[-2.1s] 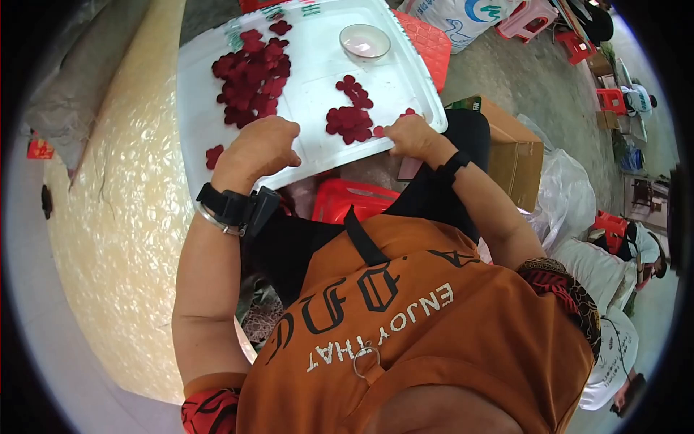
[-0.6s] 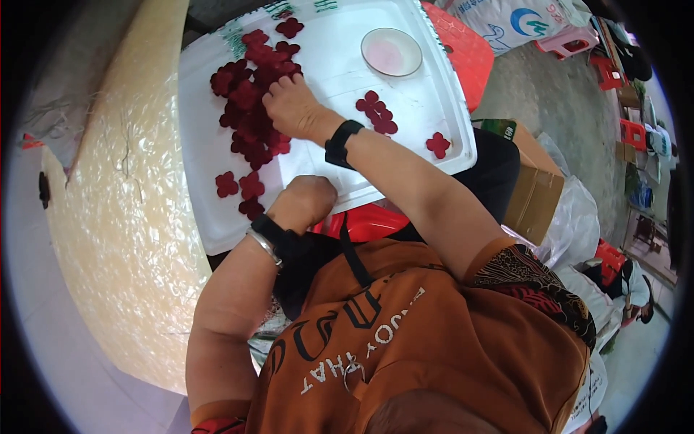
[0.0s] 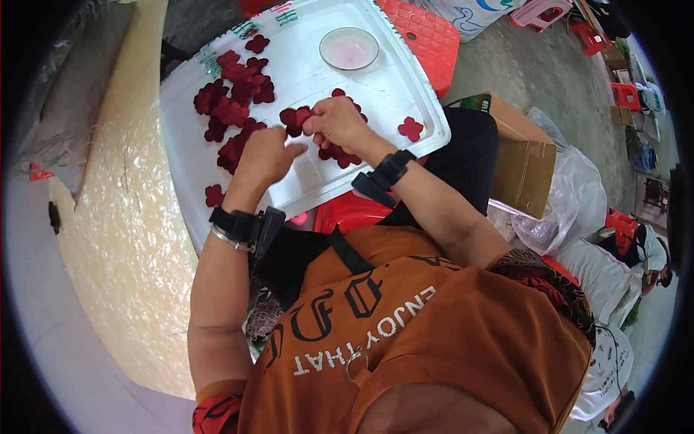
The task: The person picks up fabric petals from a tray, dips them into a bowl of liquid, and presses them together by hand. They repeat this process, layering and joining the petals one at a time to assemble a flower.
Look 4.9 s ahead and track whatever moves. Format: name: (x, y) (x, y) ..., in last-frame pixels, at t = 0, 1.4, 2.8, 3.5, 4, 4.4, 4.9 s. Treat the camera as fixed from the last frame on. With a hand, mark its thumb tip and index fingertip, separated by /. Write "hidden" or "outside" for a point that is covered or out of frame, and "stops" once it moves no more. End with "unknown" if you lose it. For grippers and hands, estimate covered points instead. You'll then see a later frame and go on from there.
stack of dark red fabric petals: (297, 119) (301, 104) (321, 108) (333, 91) (322, 91) (335, 98) (324, 101)
left hand: (292, 148)/(283, 142) (299, 90)/(306, 92) (314, 98)/(316, 99) (319, 86)/(326, 81) (315, 88)/(321, 86) (326, 95)/(332, 95) (317, 100)/(323, 97)
right hand: (305, 129)/(308, 130) (304, 93)/(305, 93) (330, 89)/(328, 87) (333, 84)/(332, 81) (331, 83)/(331, 81) (330, 89)/(328, 86) (340, 74)/(339, 73)

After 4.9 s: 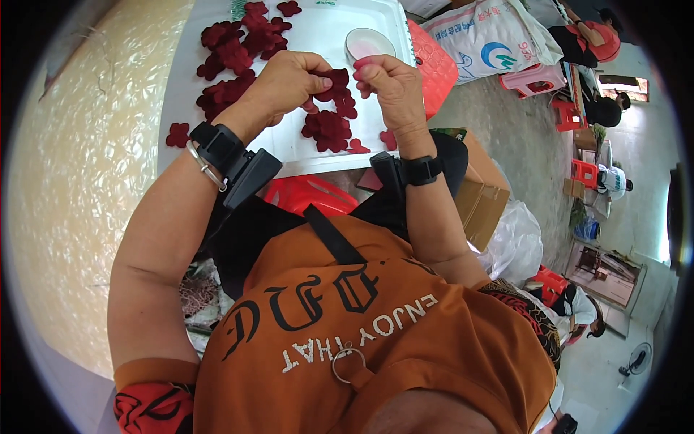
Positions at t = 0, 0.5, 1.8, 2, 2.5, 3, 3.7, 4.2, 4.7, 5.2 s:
stack of dark red fabric petals: (334, 85) (339, 84) (340, 73) (326, 66) (327, 75) (334, 71) (337, 78) (338, 85) (338, 85) (326, 73)
left hand: (329, 81)/(334, 81) (336, 78)/(338, 78) (335, 64)/(340, 63) (331, 59)/(335, 55) (334, 69)/(340, 61) (334, 63)/(339, 58) (335, 69)/(338, 63) (331, 71)/(340, 71) (330, 70)/(341, 70) (325, 67)/(335, 64)
right hand: (363, 67)/(361, 66) (350, 69)/(347, 71) (353, 61)/(351, 63) (356, 61)/(351, 62) (341, 65)/(336, 67) (349, 65)/(344, 62) (353, 59)/(350, 66) (348, 66)/(347, 69) (351, 59)/(349, 65) (333, 56)/(336, 61)

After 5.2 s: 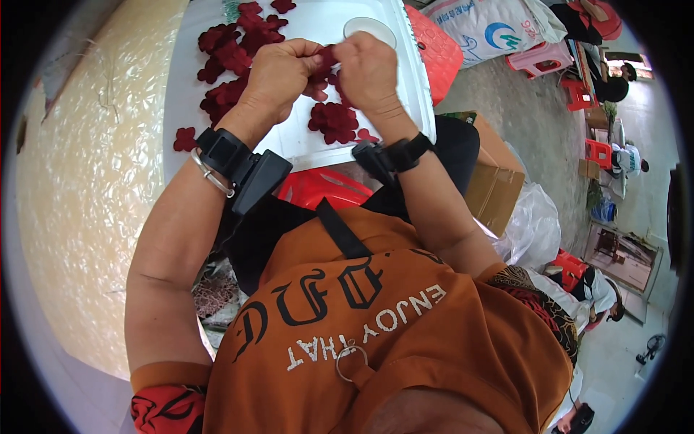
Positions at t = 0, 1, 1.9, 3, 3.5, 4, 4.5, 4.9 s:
stack of dark red fabric petals: (324, 64) (323, 53) (337, 56) (322, 71) (330, 67) (358, 57) (364, 63) (351, 75)
dark red fabric petal: hidden hidden hidden hidden hidden (316, 64) (318, 79) (325, 101)
left hand: (323, 58)/(333, 54) (308, 49)/(311, 46) (329, 59)/(331, 51) (303, 67)/(319, 51) (316, 61)/(327, 60) (308, 58)/(314, 61) (316, 72)/(319, 74) (331, 97)/(325, 95)
right hand: (330, 47)/(333, 51) (359, 50)/(356, 57) (341, 60)/(337, 61) (339, 65)/(343, 64) (347, 61)/(351, 58) (364, 56)/(359, 51) (373, 55)/(371, 63) (353, 64)/(360, 72)

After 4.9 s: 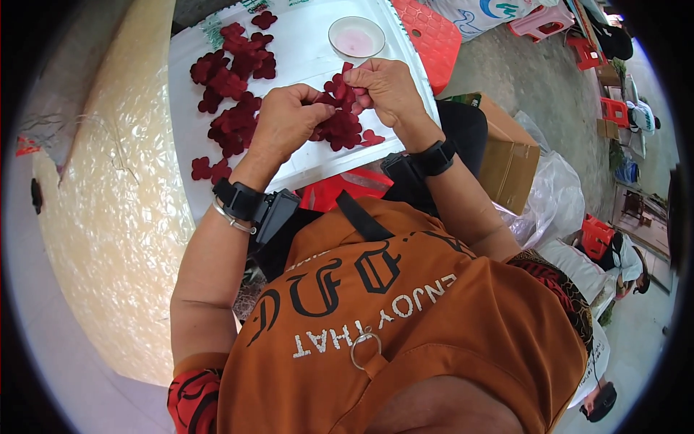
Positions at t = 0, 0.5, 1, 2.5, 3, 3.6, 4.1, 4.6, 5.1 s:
stack of dark red fabric petals: (345, 85) (339, 96) (333, 94) (332, 103) (331, 101) (334, 99) (334, 102) (346, 93) (387, 75)
left hand: (330, 110)/(325, 108) (346, 115)/(327, 106) (332, 104)/(330, 107) (327, 96)/(333, 95) (328, 98)/(334, 99) (327, 99)/(335, 98) (331, 101)/(336, 103) (332, 103)/(335, 99) (332, 104)/(334, 97)
right hand: (345, 73)/(354, 79) (333, 83)/(340, 88) (337, 92)/(333, 93) (336, 97)/(337, 102) (333, 98)/(338, 101) (340, 105)/(335, 102) (338, 104)/(339, 107) (364, 90)/(362, 95) (380, 86)/(382, 83)

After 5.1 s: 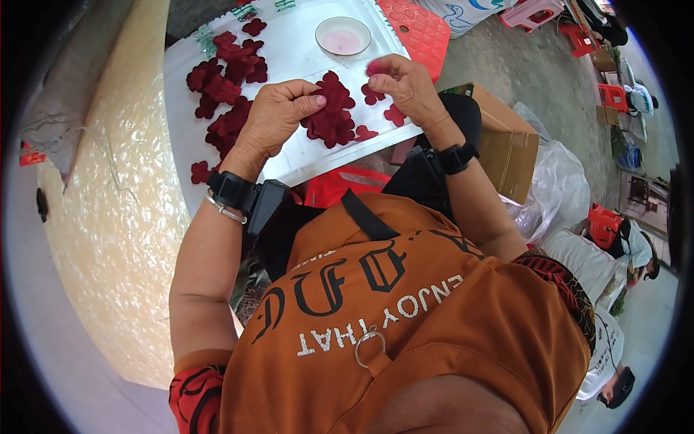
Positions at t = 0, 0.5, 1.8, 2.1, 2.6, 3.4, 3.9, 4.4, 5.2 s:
stack of dark red fabric petals: (376, 69) (355, 80) (323, 92) (325, 92) (330, 96) (329, 96) (339, 91) (336, 94) (334, 91)
left hand: (323, 100)/(325, 94) (325, 99)/(325, 94) (312, 87)/(319, 79) (310, 86)/(319, 80) (322, 91)/(322, 94) (323, 95)/(324, 87) (328, 98)/(325, 91) (333, 101)/(330, 98) (325, 93)/(325, 93)
right hand: (369, 80)/(372, 78) (357, 75)/(346, 73) (336, 90)/(334, 89) (337, 81)/(333, 88) (336, 82)/(335, 88) (334, 90)/(332, 86) (345, 73)/(345, 69) (337, 80)/(334, 77) (341, 90)/(340, 75)

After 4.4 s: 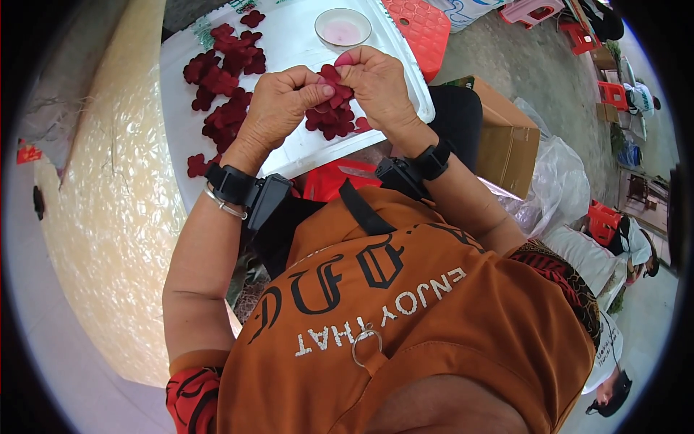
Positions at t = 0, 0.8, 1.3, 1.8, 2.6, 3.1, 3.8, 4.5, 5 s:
stack of dark red fabric petals: (335, 85) (333, 81) (328, 79) (329, 88) (370, 64) (377, 68) (331, 92) (333, 89) (328, 81)
dark red fabric petal: hidden hidden hidden hidden (317, 92) (322, 110) (295, 145) stops
left hand: (333, 91)/(329, 89) (325, 84)/(324, 83) (329, 88)/(327, 86) (326, 91)/(321, 91) (322, 85)/(317, 88) (334, 97)/(321, 99) (324, 99)/(333, 80) (328, 97)/(327, 87) (319, 84)/(317, 75)
right hand: (336, 70)/(333, 67) (341, 80)/(339, 65) (338, 90)/(335, 74) (336, 84)/(334, 87) (381, 58)/(376, 57) (380, 72)/(378, 65) (336, 97)/(338, 90) (340, 83)/(337, 75) (335, 89)/(332, 80)

